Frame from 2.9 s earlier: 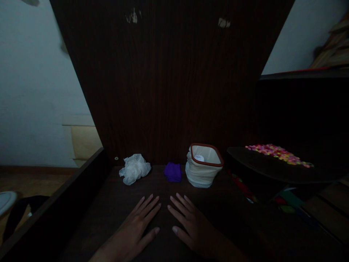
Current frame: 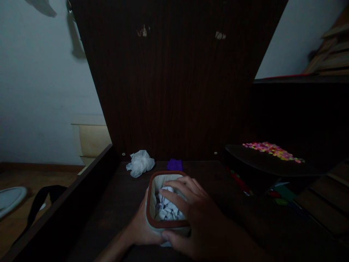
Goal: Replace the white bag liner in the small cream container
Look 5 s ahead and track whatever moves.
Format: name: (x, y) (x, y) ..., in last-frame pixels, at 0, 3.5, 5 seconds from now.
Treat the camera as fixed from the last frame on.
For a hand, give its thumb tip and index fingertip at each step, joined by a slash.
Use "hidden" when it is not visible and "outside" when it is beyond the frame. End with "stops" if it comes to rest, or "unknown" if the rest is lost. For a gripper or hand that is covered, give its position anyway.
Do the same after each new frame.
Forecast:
brown container rim: (170, 199) (216, 204) (216, 209)
right hand: (165, 239)/(158, 196) (229, 233)/(213, 193) (186, 216)/(180, 208)

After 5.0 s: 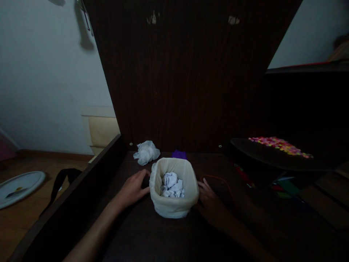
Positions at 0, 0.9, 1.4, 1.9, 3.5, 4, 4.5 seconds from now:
white bag liner with paper scraps: (173, 187) (176, 188) (175, 185) (177, 175) (173, 162) (178, 150) (187, 151)
left hand: (151, 187)/(151, 180) (144, 186)/(148, 177) (137, 191)/(139, 173) (130, 169)/(126, 160) (153, 144)/(159, 148) (174, 118)/(188, 130) (189, 153)/(182, 149)
right hand: (189, 201)/(183, 193) (201, 200)/(198, 181) (197, 202)/(204, 175) (210, 166)/(220, 142) (196, 144)/(190, 144) (177, 148)/(182, 130) (199, 134)/(197, 132)

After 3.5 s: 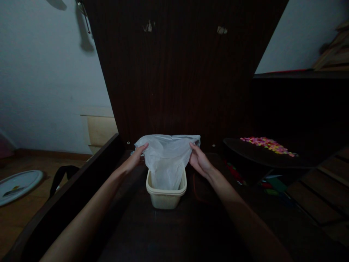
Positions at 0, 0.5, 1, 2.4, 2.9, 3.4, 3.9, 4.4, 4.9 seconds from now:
white bag liner with paper scraps: (167, 159) (170, 147) (179, 148) (173, 166) (176, 164) (172, 171) (176, 163) stops
left hand: (148, 142)/(154, 147) (166, 118)/(180, 129) (180, 149)/(175, 146) (184, 157)/(183, 153) (180, 165)/(179, 171) (185, 159)/(184, 159) (182, 161)/(180, 152) (185, 161)/(173, 168) (184, 162)/(179, 171)
right hand: (188, 143)/(183, 142) (168, 145)/(174, 129) (190, 133)/(189, 131) (190, 152)/(177, 148) (207, 147)/(202, 147) (186, 163)/(173, 138) (189, 149)/(173, 146) (199, 148)/(189, 145) (199, 142)/(204, 149)

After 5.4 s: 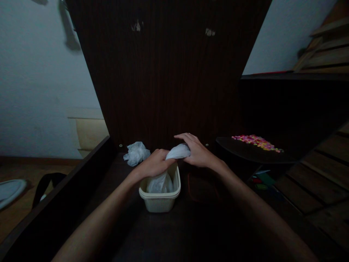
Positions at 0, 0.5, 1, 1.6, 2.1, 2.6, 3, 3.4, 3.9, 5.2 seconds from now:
white bag liner with paper scraps: (166, 171) (171, 168) (180, 185) (174, 185) (170, 175) (164, 172) (163, 175) (161, 170) stops
left hand: (175, 161)/(169, 166) (170, 160)/(167, 160) (174, 157)/(168, 178) (182, 174)/(184, 175) (180, 181)/(177, 163) (160, 175)/(149, 172) (154, 159)/(152, 160) (154, 153)/(157, 142) (165, 153)/(173, 157) (162, 153)/(161, 161)
right hand: (181, 156)/(173, 140) (174, 155)/(169, 150) (171, 150)/(165, 142) (165, 152)/(166, 149) unknown

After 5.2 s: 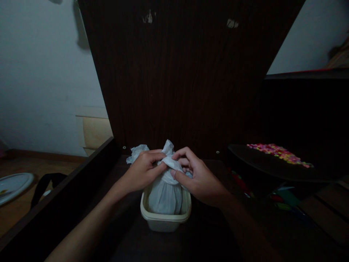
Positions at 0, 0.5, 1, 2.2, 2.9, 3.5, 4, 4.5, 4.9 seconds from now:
white bag liner with paper scraps: (166, 185) (166, 192) (166, 188) (169, 185) (168, 189) (168, 190) (168, 188) (168, 190) (170, 192)
left hand: (169, 162)/(168, 172) (167, 179)/(178, 172) (166, 172)/(172, 176) (174, 173)/(172, 152) (169, 168)/(176, 169) (171, 176)/(175, 181) (172, 169)/(173, 168) (171, 175)/(172, 161) (171, 185)/(176, 165)
right hand: (171, 173)/(171, 162) (169, 181)/(162, 164) (177, 181)/(167, 165) (180, 166)/(181, 148) (182, 178)/(180, 158) (179, 168)/(179, 163) (177, 167)/(178, 158) (177, 170)/(179, 157) (178, 171)/(179, 168)

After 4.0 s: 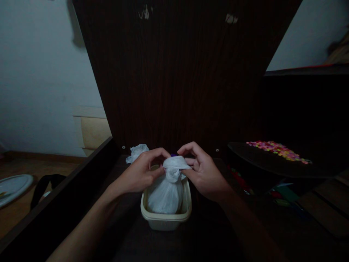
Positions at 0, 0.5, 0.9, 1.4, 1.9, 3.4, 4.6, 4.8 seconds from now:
left hand: (171, 168)/(173, 167) (171, 175)/(171, 160) (171, 184)/(175, 164) (176, 169)/(173, 152) (171, 167)/(172, 155) (178, 172)/(179, 165) (174, 185)/(179, 166) (175, 186)/(181, 171)
right hand: (177, 167)/(178, 157) (177, 169)/(179, 156) (178, 171)/(178, 167) (173, 167)/(175, 162) (178, 174)/(167, 162) (183, 177)/(169, 163) (188, 156)/(202, 158) (189, 156)/(203, 159)

